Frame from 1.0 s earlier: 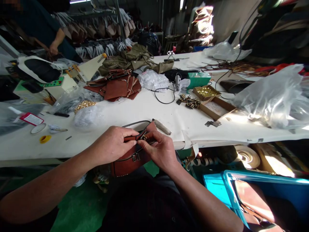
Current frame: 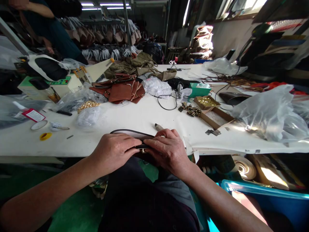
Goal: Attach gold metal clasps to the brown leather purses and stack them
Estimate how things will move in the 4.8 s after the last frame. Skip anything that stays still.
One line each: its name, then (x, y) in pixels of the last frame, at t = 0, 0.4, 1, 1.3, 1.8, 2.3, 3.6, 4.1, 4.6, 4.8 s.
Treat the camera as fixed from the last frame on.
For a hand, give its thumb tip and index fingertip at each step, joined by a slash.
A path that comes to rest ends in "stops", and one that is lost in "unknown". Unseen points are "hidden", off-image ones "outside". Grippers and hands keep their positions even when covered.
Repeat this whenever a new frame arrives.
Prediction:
brown leather purse: (140, 140) (137, 139) (126, 133) (120, 130) (131, 147) (132, 142) hidden hidden (128, 146) (129, 146)
small metal backing plate: hidden hidden hidden hidden hidden hidden hidden hidden (152, 144) (144, 149)
left hand: (139, 147)/(141, 145) (137, 147)/(140, 147) (124, 140)/(129, 141) (122, 143)/(126, 142) (136, 178)/(141, 165) (138, 166)/(141, 155) unknown
right hand: (146, 149)/(145, 141) (143, 149)/(141, 146) (145, 139)/(146, 132) (131, 133)/(133, 138) (148, 146)/(144, 151) (145, 153)/(148, 154) unknown

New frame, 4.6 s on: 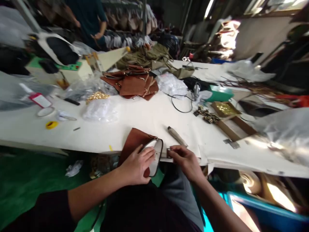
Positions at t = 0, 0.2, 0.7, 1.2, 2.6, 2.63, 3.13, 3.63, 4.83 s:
brown leather purse: (140, 150) (141, 150) (141, 149) (141, 148) (138, 148) (138, 148) (138, 149) (139, 146) (192, 190)
tape-wrapped hand tool: (177, 137) (177, 137) (177, 137) (177, 137) (163, 142) (163, 142) (164, 146) hidden (170, 158)
small metal backing plate: (169, 153) (158, 156) (156, 156) (157, 156) hidden hidden (156, 159) hidden hidden
left hand: (154, 176)/(158, 157) (153, 177)/(157, 157) (152, 176)/(156, 160) (153, 177)/(158, 160) (152, 174)/(157, 159) (152, 174)/(157, 159) (153, 173)/(157, 157) (152, 174)/(159, 157) (169, 185)/(169, 178)
right hand: (167, 149)/(167, 147) (159, 155)/(159, 154) (157, 155)/(158, 155) (158, 156)/(159, 156) (161, 127)/(163, 137) (161, 128)/(163, 138) (163, 137)/(163, 146) unknown

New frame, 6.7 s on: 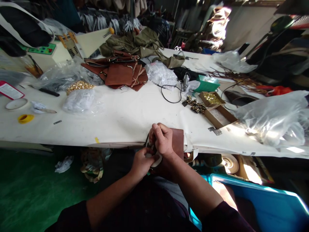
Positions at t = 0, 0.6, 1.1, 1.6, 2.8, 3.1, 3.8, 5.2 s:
brown leather purse: (168, 153) (168, 152) (161, 164) (177, 168) (177, 160) (166, 156) (147, 149) (136, 154)
tape-wrapped hand tool: (156, 138) (153, 139) (161, 119) (168, 126) stops
small metal backing plate: hidden hidden (145, 148) (176, 143) (184, 139) (176, 140) (161, 142) (146, 137)
left hand: (158, 156)/(154, 155) (157, 156)/(153, 155) (152, 160)/(142, 160) (172, 160)/(165, 152) (178, 141)/(172, 129) unknown
right hand: (155, 123)/(156, 137) (149, 127)/(152, 140) (157, 117)/(160, 120) (200, 156)/(196, 137) (204, 166)/(199, 159) (205, 162)/(198, 161) (201, 154)/(198, 157) (149, 141)/(150, 142)

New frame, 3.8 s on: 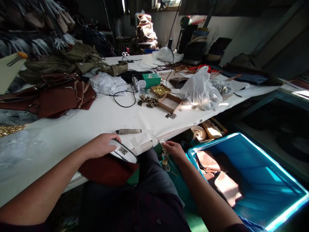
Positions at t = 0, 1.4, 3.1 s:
brown leather purse: (109, 166) (101, 177) (115, 179)
small metal backing plate: (123, 151) (107, 154) hidden
left hand: (116, 147)/(120, 144) (107, 158)/(108, 153) (114, 157)/(110, 162)
right hand: (162, 142)/(163, 145) (110, 156)/(113, 157) (165, 139)/(166, 145)

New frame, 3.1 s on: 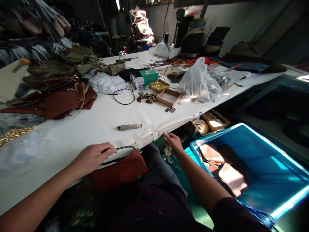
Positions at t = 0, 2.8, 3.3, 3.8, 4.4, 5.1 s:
tape-wrapped hand tool: (130, 127) (130, 127) (130, 127) (130, 127) (132, 123) (140, 120)
stack of brown leather purses: (67, 100) (70, 93) (63, 95) (82, 116) (71, 120) (71, 120)
brown leather purse: hidden hidden hidden (76, 111) (90, 129) (74, 125)
left hand: (116, 150)/(114, 156) (96, 99)/(90, 92) (79, 104)/(84, 98) (113, 116)/(109, 109) (82, 127)/(79, 123) (77, 135)/(77, 131)

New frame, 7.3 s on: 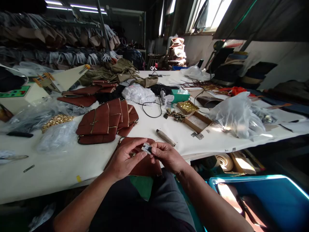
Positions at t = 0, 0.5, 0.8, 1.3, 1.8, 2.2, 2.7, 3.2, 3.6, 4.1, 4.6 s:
gold metal clasp: (147, 149) (139, 155) (141, 158) (142, 153) (137, 152) (141, 157) (135, 162) (138, 164) (139, 159) (141, 162) (145, 150)
left hand: (146, 152)/(147, 138) (140, 159)/(137, 151) (142, 164)/(138, 155) (138, 153)/(141, 148) (131, 148)/(138, 150) (138, 161)/(140, 156) (140, 170)/(135, 151) (137, 169)/(137, 150) (139, 165)/(137, 149) (141, 155)/(139, 167) (139, 144)/(138, 139)
right hand: (152, 148)/(151, 155) (142, 156)/(143, 155) (147, 156)/(144, 159) (140, 160)/(140, 152) (139, 163)/(139, 147) (142, 165)/(142, 153) (138, 176)/(138, 166) (140, 174)/(142, 161) (142, 172)/(144, 162) (146, 164)/(146, 155) (146, 151)/(147, 153)

